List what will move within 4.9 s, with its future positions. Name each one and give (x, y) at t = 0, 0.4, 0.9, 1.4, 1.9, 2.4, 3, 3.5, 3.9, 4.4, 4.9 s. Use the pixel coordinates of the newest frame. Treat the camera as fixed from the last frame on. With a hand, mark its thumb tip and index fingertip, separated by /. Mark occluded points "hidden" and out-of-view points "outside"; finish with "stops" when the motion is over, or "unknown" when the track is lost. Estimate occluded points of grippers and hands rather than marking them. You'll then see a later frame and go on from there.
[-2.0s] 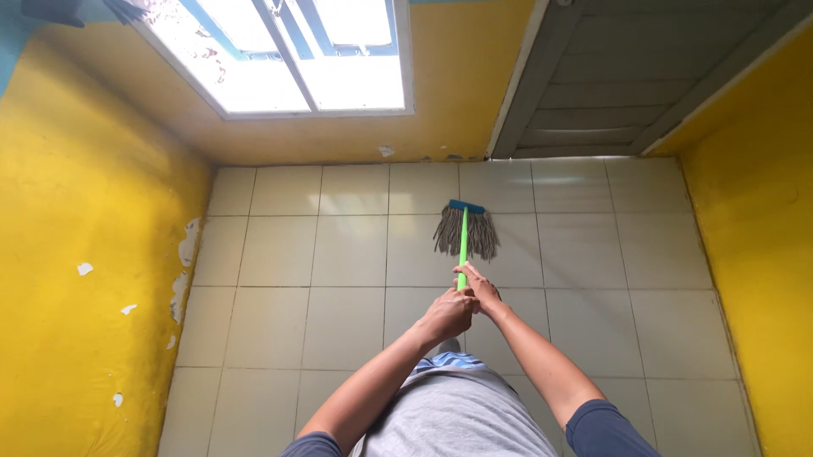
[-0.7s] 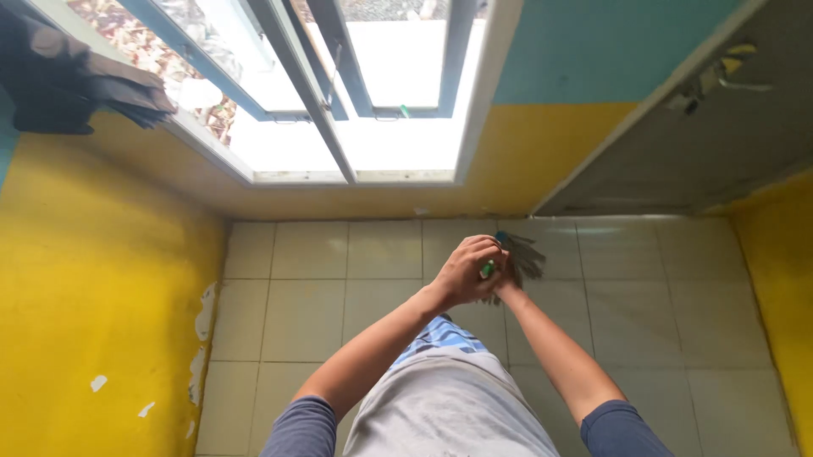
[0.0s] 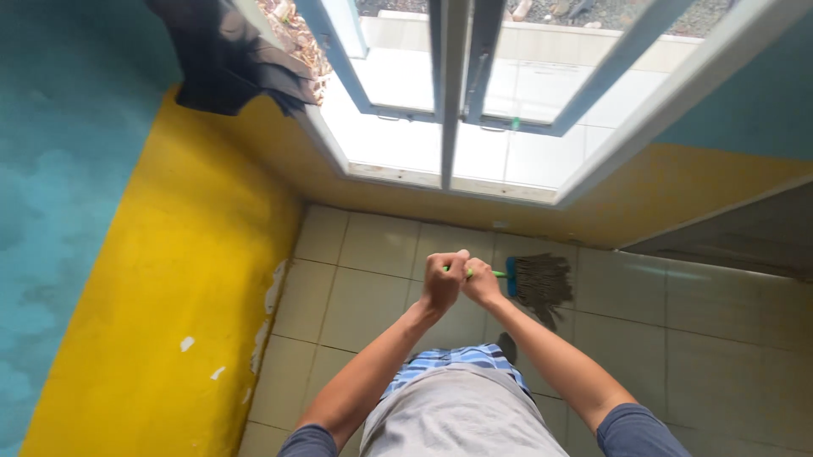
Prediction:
string mop with green handle and blue head: (511, 275) (346, 263) (311, 299) (517, 311) (637, 376) (517, 398) (262, 405) outside outside outside outside
left hand: (463, 253)/(463, 277) (298, 298)/(310, 307) (339, 342)/(336, 358) (524, 348)/(511, 353) (600, 399)/(577, 410) (467, 407)/(448, 412) outside outside outside outside outside
right hand: (458, 269)/(460, 269) (324, 301)/(326, 291) (335, 335)/(336, 334) (479, 334)/(478, 327) (561, 369)/(568, 374) (454, 370)/(459, 370) (284, 440)/(291, 431) outside outside outside outside

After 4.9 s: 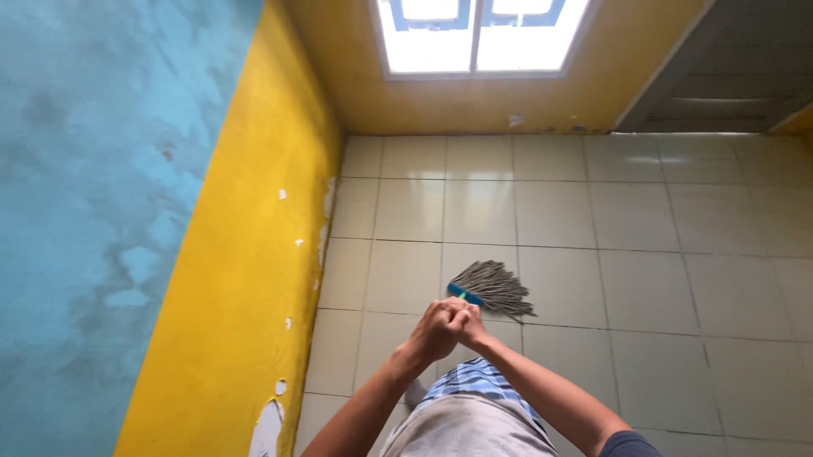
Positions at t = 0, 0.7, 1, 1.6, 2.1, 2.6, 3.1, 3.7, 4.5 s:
string mop with green handle and blue head: (467, 293) (345, 335) (423, 346) (672, 410) (613, 450) (430, 430) outside outside outside
left hand: (462, 315)/(460, 321) (383, 345)/(382, 353) (500, 383)/(485, 393) (655, 449)/outside outside outside outside outside outside
right hand: (440, 317)/(441, 312) (370, 361)/(371, 358) (438, 357)/(437, 353) (588, 409)/(594, 412) (544, 440)/(544, 431) (415, 449)/(414, 436) outside outside outside

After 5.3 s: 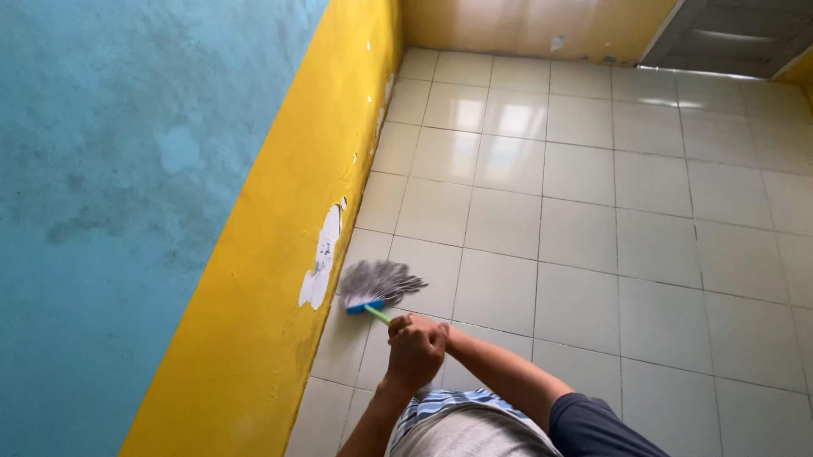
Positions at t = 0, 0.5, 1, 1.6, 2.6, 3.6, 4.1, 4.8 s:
string mop with green handle and blue head: (366, 305) (479, 341) (647, 390) (599, 421) (395, 434) outside outside outside
left hand: (446, 327)/(439, 345) (568, 404)/(550, 414) outside (557, 432)/(544, 440) outside outside outside outside
right hand: (393, 338)/(398, 339) (498, 353)/(484, 355) (587, 415)/(596, 418) (530, 413)/(535, 397) (414, 448)/(424, 454) outside outside outside

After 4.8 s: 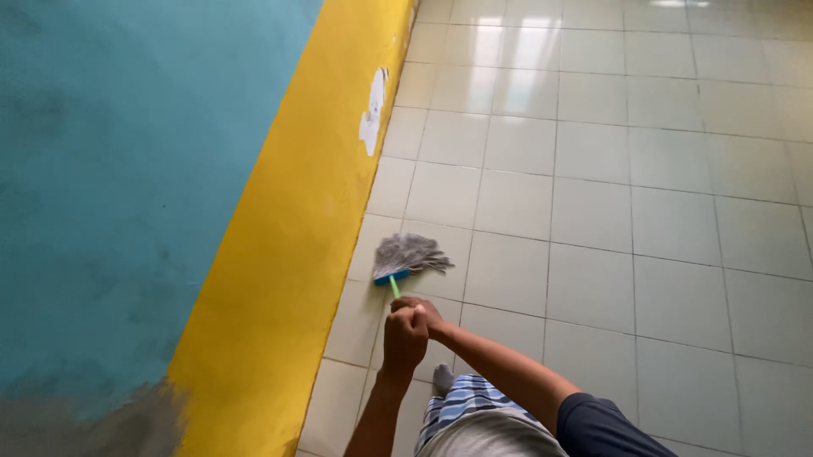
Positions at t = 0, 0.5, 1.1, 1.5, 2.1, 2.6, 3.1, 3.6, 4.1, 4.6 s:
string mop with green handle and blue head: (393, 275) (442, 299) (648, 352) (677, 399) (521, 368) (389, 378) (479, 406) (624, 420) outside outside
left hand: (421, 305)/(420, 320) (525, 355)/(515, 372) (677, 406)/(649, 417) (652, 403)/(625, 421) (523, 381)/(509, 390) (443, 423)/(442, 445) outside outside outside outside
right hand: (399, 315)/(395, 311) (458, 346)/(467, 342) (604, 373)/(609, 379) (595, 386)/(599, 394) (475, 370)/(476, 364) (406, 421)/(407, 414) (477, 432)/(473, 422) (587, 443)/(591, 443) outside outside

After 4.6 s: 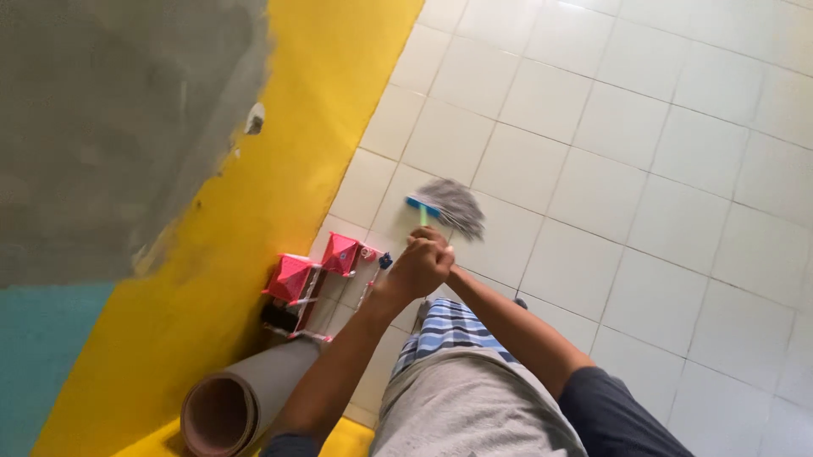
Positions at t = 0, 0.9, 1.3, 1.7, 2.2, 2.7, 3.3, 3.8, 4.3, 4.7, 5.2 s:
string mop with green handle and blue head: (426, 206) (466, 234) (614, 286) (672, 321) (593, 295) (607, 268) (687, 236) (629, 234) (625, 188) (640, 134) (652, 60)
left hand: (450, 257)/(441, 260) (502, 295)/(493, 299) (619, 318)/(600, 322) (611, 304)/(597, 318) (610, 310)/(595, 317) (637, 290)/(618, 298) (702, 339)/(667, 349) (619, 307)/(603, 313) (633, 256)/(616, 260) (640, 212)/(625, 215) (658, 120)/(651, 122)
right hand: (409, 237)/(412, 237) (461, 275)/(468, 268) (561, 296)/(575, 304) (586, 308)/(593, 302) (526, 299)/(525, 295) (547, 274)/(554, 273) (593, 263)/(605, 278) (565, 282)/(575, 278) (578, 223)/(583, 232) (594, 184)/(601, 190) (613, 106)/(620, 114)

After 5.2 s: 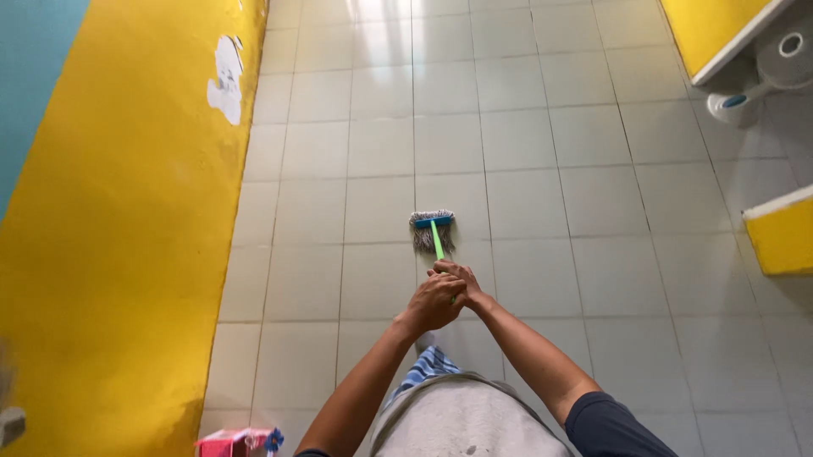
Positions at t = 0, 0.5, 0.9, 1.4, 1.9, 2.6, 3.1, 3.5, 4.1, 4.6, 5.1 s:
string mop with green handle and blue head: (433, 228) (424, 139) (421, 83) (410, 33) outside outside outside outside outside outside outside
left hand: (463, 294)/(461, 294) (443, 195)/(443, 196) (440, 136)/(438, 141) (435, 94)/(433, 95) (407, 26)/(407, 28) outside outside outside outside outside outside
right hand: (429, 274)/(440, 275) (413, 184)/(424, 190) (412, 133)/(423, 138) (407, 92)/(417, 95) (391, 31)/(398, 30) outside outside outside outside outside outside

